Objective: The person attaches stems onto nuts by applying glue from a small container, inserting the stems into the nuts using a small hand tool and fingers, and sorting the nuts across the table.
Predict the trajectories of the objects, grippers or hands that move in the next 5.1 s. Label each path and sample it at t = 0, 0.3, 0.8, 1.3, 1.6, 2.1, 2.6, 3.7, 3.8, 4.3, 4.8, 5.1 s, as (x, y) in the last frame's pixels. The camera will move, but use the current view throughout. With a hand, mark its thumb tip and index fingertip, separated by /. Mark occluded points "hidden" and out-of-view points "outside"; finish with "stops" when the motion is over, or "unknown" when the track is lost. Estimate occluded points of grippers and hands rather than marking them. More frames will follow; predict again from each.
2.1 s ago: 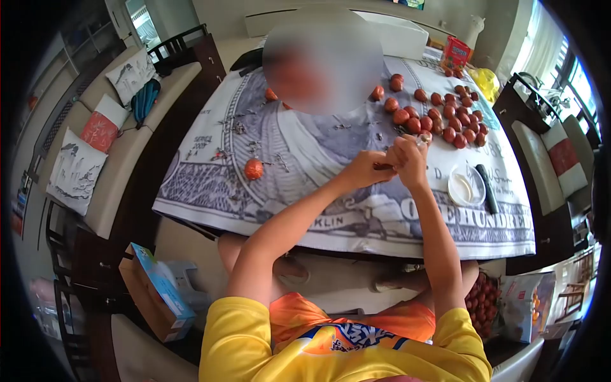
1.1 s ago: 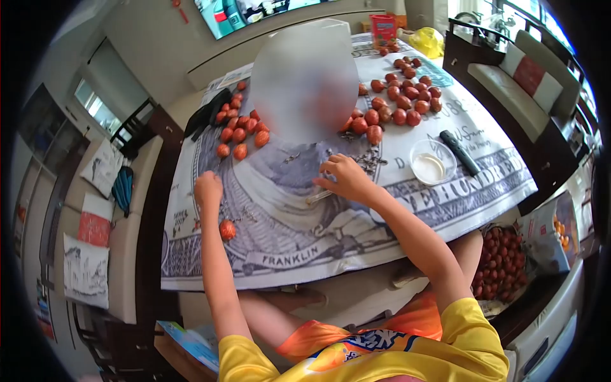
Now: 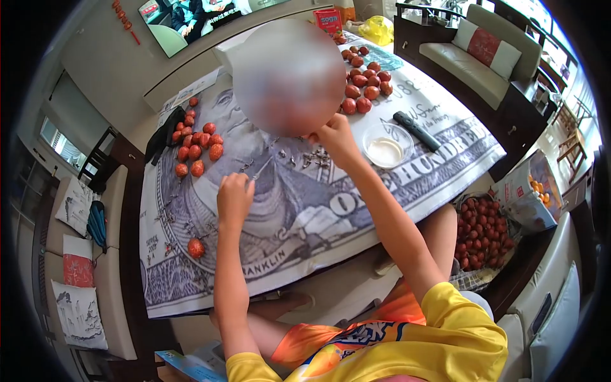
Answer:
reddish-brown nut: hidden hidden (292, 190) (293, 189) (292, 189) (289, 190) (289, 191) (487, 206) (498, 216) hidden hidden hidden
small dark stem: hidden (365, 124) (340, 144) (313, 164) (297, 177) (293, 184) hidden (494, 218) hidden hidden hidden hidden
left hand: (254, 187)/(250, 184) (280, 182)/(274, 178) (306, 194)/(297, 182) (305, 196)/(299, 181) (305, 196)/(298, 180) (304, 199)/(300, 184) (304, 199)/(300, 186) (280, 179)/(272, 163) (277, 178)/(271, 163) (273, 176)/(268, 166) (281, 180)/(278, 174) (282, 185)/(280, 181)
right hand: (312, 123)/(305, 119) (369, 125)/(364, 122) (382, 139)/(380, 140) (325, 164)/(318, 160) (306, 176)/(300, 173) (304, 181)/(299, 183) (302, 186)/(298, 188) (492, 222)/(494, 220) (503, 227)/(504, 227) (464, 253)/(460, 250) (433, 218)/(435, 215) (315, 139)/(312, 129)

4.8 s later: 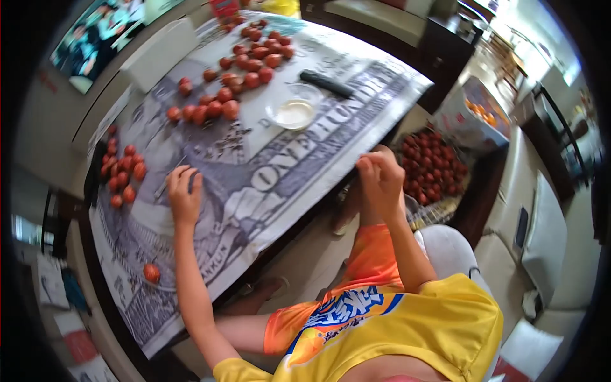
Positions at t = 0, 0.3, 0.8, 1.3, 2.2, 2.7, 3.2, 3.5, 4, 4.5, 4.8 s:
small clear-handled hand tool: (169, 179) (169, 179) (169, 179) (195, 169) (211, 110) (205, 128) (205, 130) (205, 133) (204, 132) (193, 139) (189, 139)
reddish-brown nut: (230, 110) (227, 105) (206, 137) (206, 181) (206, 177) (211, 179) (212, 179) (211, 179) (213, 179) stops
left hand: (199, 177)/(195, 171) (203, 180)/(200, 178) (172, 176)/(169, 170) (193, 177)/(189, 164) (201, 179)/(196, 167) (200, 178)/(199, 169) (201, 178)/(200, 171) (200, 178)/(199, 172) (202, 180)/(203, 174) stops
right hand: (361, 164)/(362, 160) (217, 124)/(212, 115) (199, 142)/(190, 139) (196, 176)/(186, 167) (193, 134)/(192, 126) (187, 142)/(191, 139) (188, 149)/(193, 145) (188, 151)/(191, 146) (189, 154)/(192, 148) (183, 164)/(183, 156) (181, 164)/(182, 157)

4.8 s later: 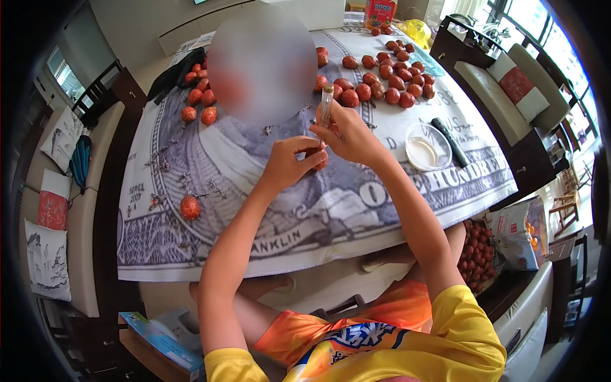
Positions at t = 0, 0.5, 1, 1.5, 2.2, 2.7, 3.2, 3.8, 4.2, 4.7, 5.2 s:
small clear-handled hand tool: (325, 110) (337, 114) (335, 116) (329, 113) (327, 118) (332, 115) (332, 117) (287, 144) (260, 162) (233, 182) (233, 182)
left hand: (323, 158)/(323, 155) (323, 156)/(323, 154) (322, 156)/(323, 152) (322, 154)/(324, 151) (320, 152)/(324, 152) (323, 149)/(327, 147) (320, 147)/(324, 145) (318, 157)/(321, 158) (325, 164)/(329, 167) (326, 164)/(331, 164) (326, 178)/(335, 164)
right hand: (317, 130)/(323, 124) (323, 132)/(328, 128) (319, 133)/(328, 128) (316, 130)/(325, 125) (319, 135)/(328, 131) (322, 129)/(333, 130) (320, 129)/(328, 130) (261, 149)/(276, 144) (240, 175)/(248, 165) (296, 93)/(290, 90) (331, 96)/(318, 82)

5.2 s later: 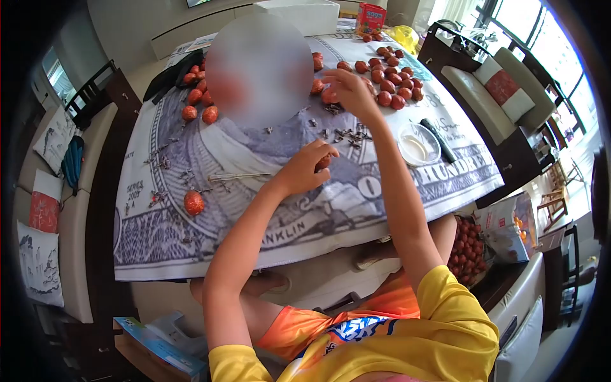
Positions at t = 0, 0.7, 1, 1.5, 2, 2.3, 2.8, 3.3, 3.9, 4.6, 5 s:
reddish-brown nut: (323, 161) (306, 143) (305, 142) (308, 146) (316, 153) (317, 153) (319, 152) (318, 151) (318, 151) (320, 152) (315, 144)
small dark stem: hidden hidden hidden (346, 133) (415, 134) (411, 145) (377, 140) (328, 136) (325, 143) (326, 140) (327, 139)
left hand: (327, 172)/(335, 160) (320, 153)/(309, 126) (319, 153)/(309, 130) (321, 157)/(314, 136) (324, 165)/(324, 145) (324, 166)/(325, 146) (327, 164)/(326, 144) (327, 162)/(324, 142) (329, 164)/(324, 144) (331, 162)/(326, 144) (323, 153)/(319, 132)
right hand: (331, 97)/(319, 84) (345, 129)/(339, 122) (351, 129)/(344, 123) (356, 138)/(352, 134) (420, 133)/(414, 130) (415, 137)/(410, 135) (403, 116)/(400, 112) (337, 137)/(328, 133) (336, 145)/(327, 143) (337, 151)/(328, 147) (339, 144)/(331, 137)

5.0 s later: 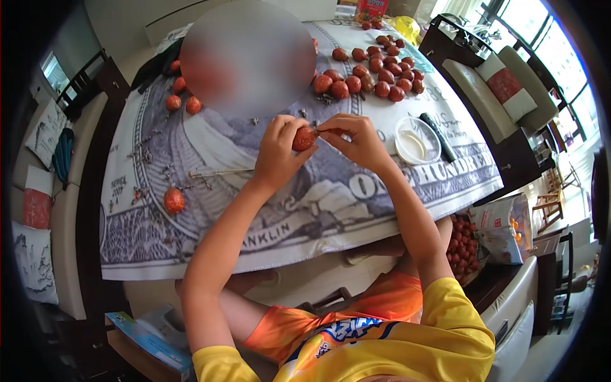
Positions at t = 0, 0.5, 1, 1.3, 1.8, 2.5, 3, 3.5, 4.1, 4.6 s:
small clear-handled hand tool: (220, 173) (220, 173) (220, 173) (220, 173) (220, 173) (220, 173) (205, 176) (329, 88) (345, 99) (335, 101)
reddish-brown nut: (303, 138) (306, 150) (435, 186) (492, 234) hidden hidden hidden hidden hidden hidden
reddish-brown nut: (323, 84) (323, 84) (323, 84) (323, 84) (323, 84) (311, 120) (304, 145) (307, 147) stops
small dark stem: (316, 133) (316, 144) (448, 196) (491, 244) hidden hidden hidden hidden hidden hidden
left hand: (312, 148)/(307, 125) (313, 153)/(309, 138) (298, 140)/(287, 107) (288, 131)/(288, 113) (298, 135)/(300, 129) (303, 147)/(304, 136) (311, 148)/(315, 130) (316, 152)/(322, 146) (317, 147)/(320, 137) (316, 147)/(319, 140)
right hand: (329, 139)/(321, 131) (328, 145)/(320, 143) (451, 202)/(452, 197) (491, 245)/(488, 243) (450, 255)/(448, 253) (311, 88)/(311, 82) (227, 171)/(235, 152) (313, 104)/(319, 95) (326, 109)/(336, 106) (317, 123)/(325, 119)

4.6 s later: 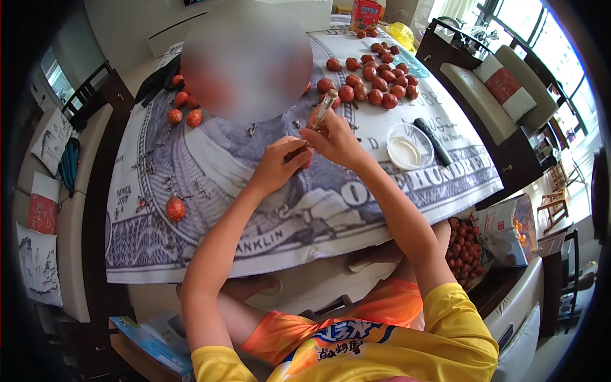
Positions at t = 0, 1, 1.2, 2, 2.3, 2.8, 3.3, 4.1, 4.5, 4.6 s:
small clear-handled hand tool: (322, 112) (320, 120) (320, 124) (319, 120) (319, 127) hidden hidden hidden (230, 148) (230, 148)
left hand: (307, 157)/(310, 150) (309, 155)/(311, 156) (309, 155)/(311, 157) (306, 155)/(312, 154) (307, 155)/(312, 157) (307, 155)/(313, 155) (310, 165)/(317, 161) (309, 167)/(313, 153) stops
right hand: (306, 134)/(313, 129) (308, 135)/(316, 128) (307, 134)/(315, 126) (304, 134)/(310, 128) (305, 136)/(312, 132) (292, 110)/(299, 107) (198, 170)/(196, 164) (365, 112)/(363, 103) (422, 137)/(422, 132) (422, 137)/(422, 132)

